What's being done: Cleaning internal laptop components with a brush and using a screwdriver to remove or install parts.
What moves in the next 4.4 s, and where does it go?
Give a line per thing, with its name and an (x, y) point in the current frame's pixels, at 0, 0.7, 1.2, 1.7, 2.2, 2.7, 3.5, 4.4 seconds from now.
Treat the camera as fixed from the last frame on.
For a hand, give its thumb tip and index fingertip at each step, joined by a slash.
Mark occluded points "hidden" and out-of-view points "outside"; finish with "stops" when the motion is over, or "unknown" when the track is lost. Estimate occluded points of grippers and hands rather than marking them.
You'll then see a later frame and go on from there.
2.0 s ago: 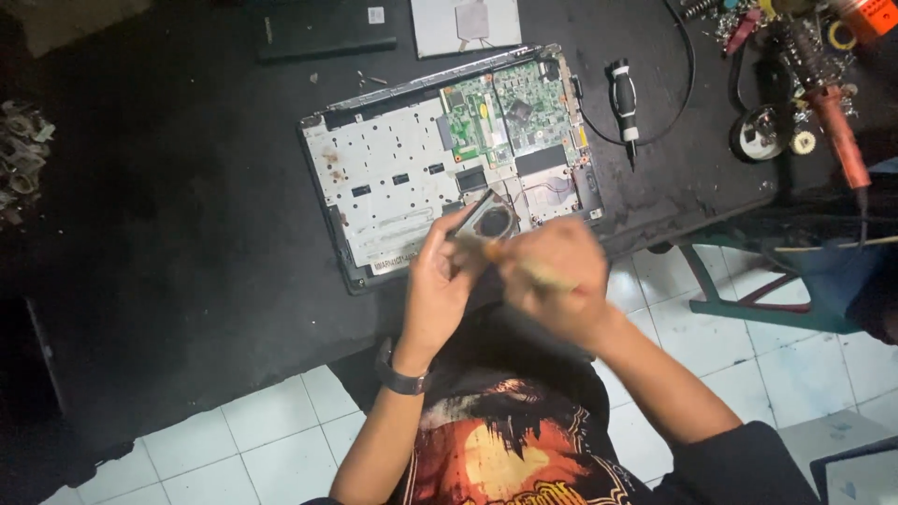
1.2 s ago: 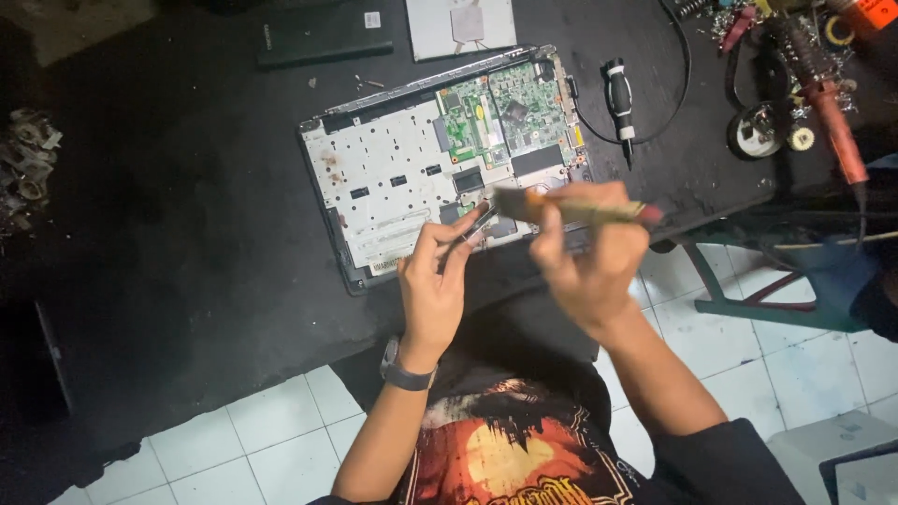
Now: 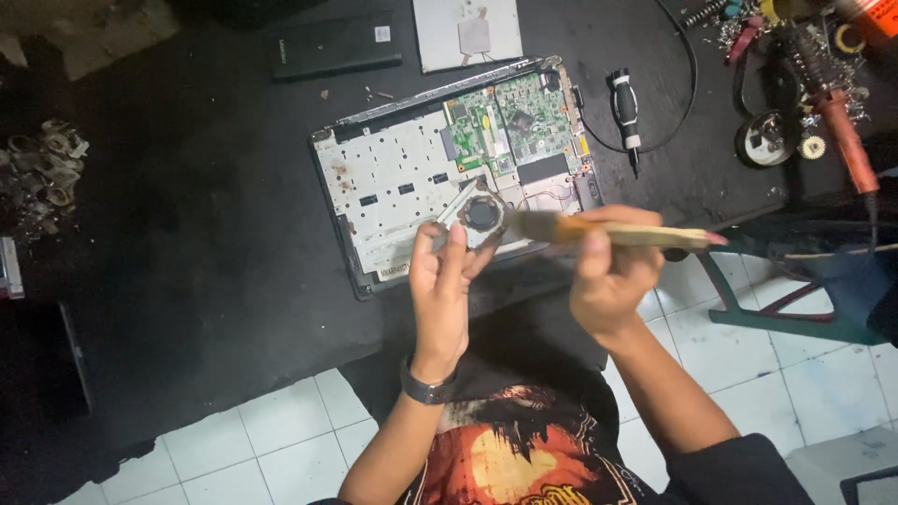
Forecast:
small laptop cooling fan: (478, 215) (499, 239) (475, 245) (478, 234) (474, 240) (467, 234) (486, 229) (477, 216)
wooden-handled paintbrush: (606, 231) (544, 307) (547, 275) (583, 240) (596, 213) (604, 224) (566, 236) (543, 237)
left hand: (452, 231)/(448, 233) (517, 254)/(494, 250) (486, 235)/(485, 230) (487, 238)/(480, 224) (471, 244)/(470, 231) (458, 238)/(465, 240) (465, 239)/(477, 209) (458, 234)/(462, 200)
right hand: (588, 235)/(574, 217) (509, 305)/(513, 288) (512, 271)/(518, 261) (547, 228)/(555, 227) (566, 214)/(563, 206) (584, 225)/(571, 217) (538, 225)/(540, 205) (513, 232)/(514, 227)

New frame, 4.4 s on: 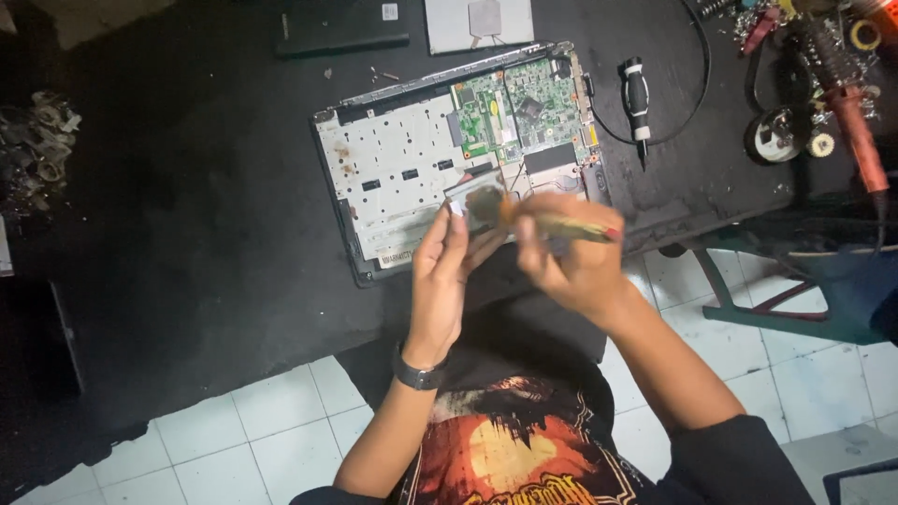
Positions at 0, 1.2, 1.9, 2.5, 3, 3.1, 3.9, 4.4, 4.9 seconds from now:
small laptop cooling fan: (478, 201) (481, 226) (482, 227) (475, 230) (489, 228) (488, 223) (482, 218) (484, 213) (483, 227)
wooden-handled paintbrush: (547, 222) (547, 249) (529, 260) (579, 232) (569, 203) (548, 227) (556, 236) (587, 188) (570, 180)
left hand: (459, 219)/(463, 184) (411, 227)/(495, 203) (441, 237)/(416, 207) (400, 216)/(503, 186) (465, 241)/(441, 196) (461, 225)/(441, 196) (461, 235)/(422, 196) (413, 213)/(516, 178) (456, 181)/(537, 210)
right hand: (516, 216)/(517, 212) (510, 241)/(515, 237) (501, 253)/(502, 243) (552, 225)/(553, 214) (545, 197)/(548, 189) (522, 225)/(523, 215) (523, 226)/(530, 222) (566, 186)/(568, 180) (550, 179)/(535, 188)

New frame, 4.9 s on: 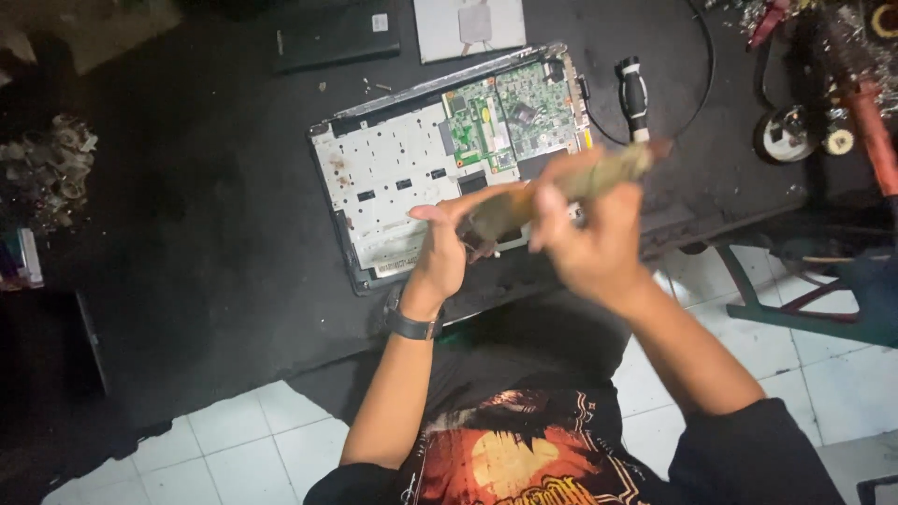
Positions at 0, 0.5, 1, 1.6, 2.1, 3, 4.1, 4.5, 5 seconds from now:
small laptop cooling fan: (478, 236) (479, 212) (488, 214) (488, 211) (488, 207) (464, 186) (468, 192) (463, 233) (468, 234)
wooden-handled paintbrush: (564, 189) (564, 179) (575, 183) (563, 181) (572, 187) (591, 249) (570, 220) (594, 193) (594, 201)
left hand: (447, 191)/(536, 215) (425, 193)/(508, 164) (461, 178)/(492, 178) (455, 171)/(487, 177) (461, 170)/(490, 174) (436, 164)/(446, 165) (451, 200)/(434, 195) (465, 212)/(475, 188) (456, 205)/(467, 192)
right hand: (542, 190)/(530, 196) (543, 174)/(535, 177) (543, 178)/(545, 169) (536, 174)/(533, 177) (539, 179)/(531, 187) (549, 239)/(552, 210) (544, 210)/(547, 216) (573, 197)/(557, 186) (567, 201)/(555, 190)

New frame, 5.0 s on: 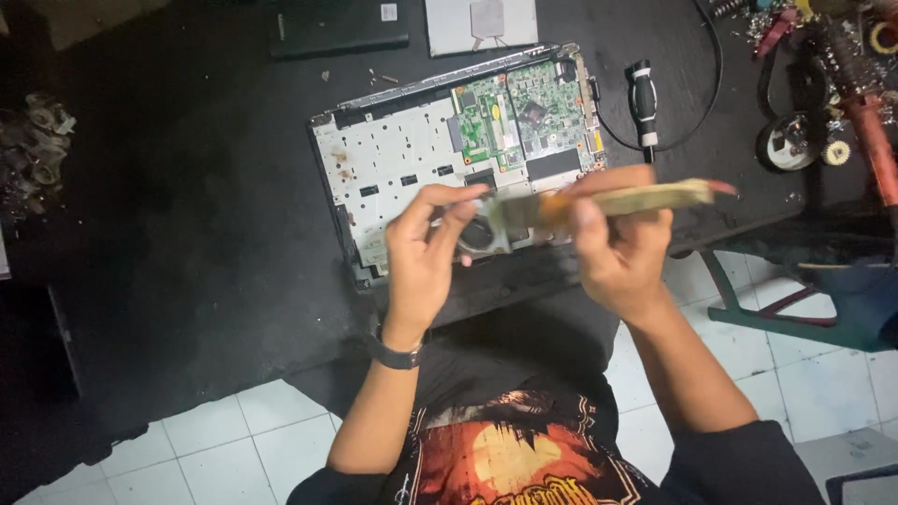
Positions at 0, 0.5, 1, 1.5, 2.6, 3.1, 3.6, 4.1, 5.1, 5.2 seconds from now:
small laptop cooling fan: (478, 231) (479, 232) (479, 228) (477, 227) (474, 227) (395, 186) (321, 7) (335, 7) (364, 4) (364, 4)
wooden-handled paintbrush: (610, 202) (604, 208) (607, 218) (587, 212) (592, 205) (626, 182) (577, 181) (574, 180) (697, 141) (689, 139)
left hand: (468, 201)/(480, 188) (466, 199)/(479, 192) (466, 195)/(479, 187) (462, 194)/(476, 189) (458, 188)/(475, 186) (369, 163)/(382, 151) (296, 2)/outside (322, 21)/outside (481, 233)/(474, 172) (483, 237)/(476, 176)
right hand: (584, 201)/(569, 189) (584, 198)/(572, 182) (561, 218)/(551, 210) (559, 207)/(546, 216) (557, 202)/(540, 196) (624, 169)/(604, 175) (570, 177)/(564, 180) (566, 176)/(561, 176) (677, 155)/(707, 163) (675, 156)/(699, 165)

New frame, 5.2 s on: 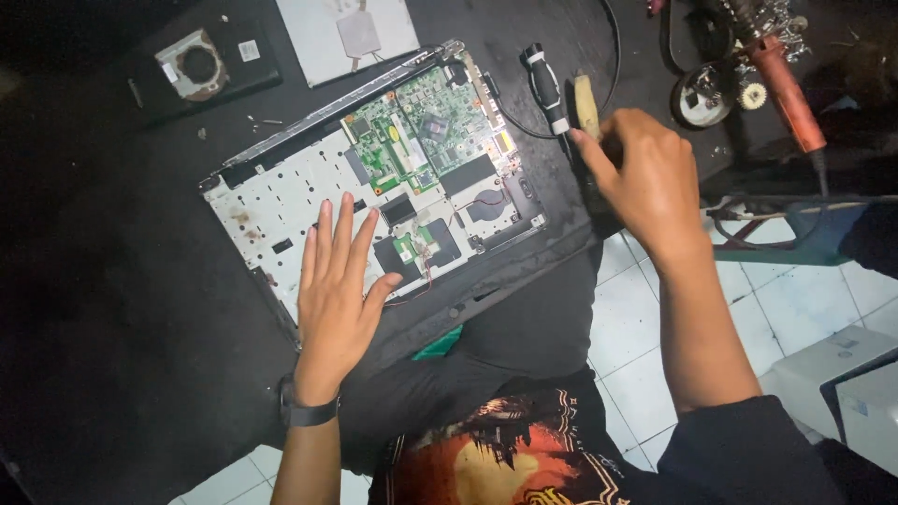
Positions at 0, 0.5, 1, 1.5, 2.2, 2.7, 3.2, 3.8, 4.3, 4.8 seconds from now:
wooden-handled paintbrush: (588, 119) (570, 109) stops
black and white screwdriver: (546, 94) (546, 94) (531, 74) (576, 129) (573, 140) (558, 157) stops
left hand: (402, 272)/(378, 212) (412, 250)/(407, 211) (469, 255)/(447, 190) (475, 258)/(455, 192) stops
right hand: (577, 140)/(604, 144) (569, 145)/(579, 138) (546, 109)/(540, 41) (569, 145)/(621, 88) (559, 157)/(603, 109) (532, 174)/(561, 134) (524, 170)/(569, 117) (526, 166)/(584, 109) (530, 172)/(573, 121) (542, 177)/(572, 124)

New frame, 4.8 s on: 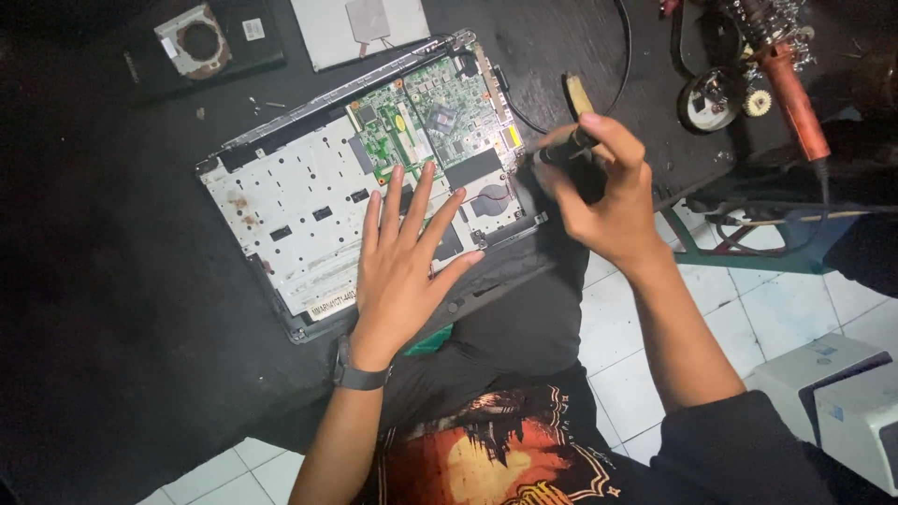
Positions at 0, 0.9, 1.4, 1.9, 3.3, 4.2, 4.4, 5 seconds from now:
black and white screwdriver: (564, 147) (570, 148) (639, 151) (542, 204) (548, 168) (655, 193) (662, 171) (632, 115)
left hand: (480, 254)/(461, 188) (480, 253)/(463, 186) (432, 224)/(426, 188) (432, 247)/(439, 236) (240, 114)/(239, 97) (492, 243)/(487, 216) (504, 232)/(497, 210) (514, 221)/(497, 215)
right hand: (550, 173)/(588, 120) (534, 170)/(599, 121) (588, 158)/(732, 121) (504, 216)/(621, 163) (512, 177)/(608, 148) (619, 196)/(732, 171) (619, 176)/(731, 147) (596, 131)/(700, 81)

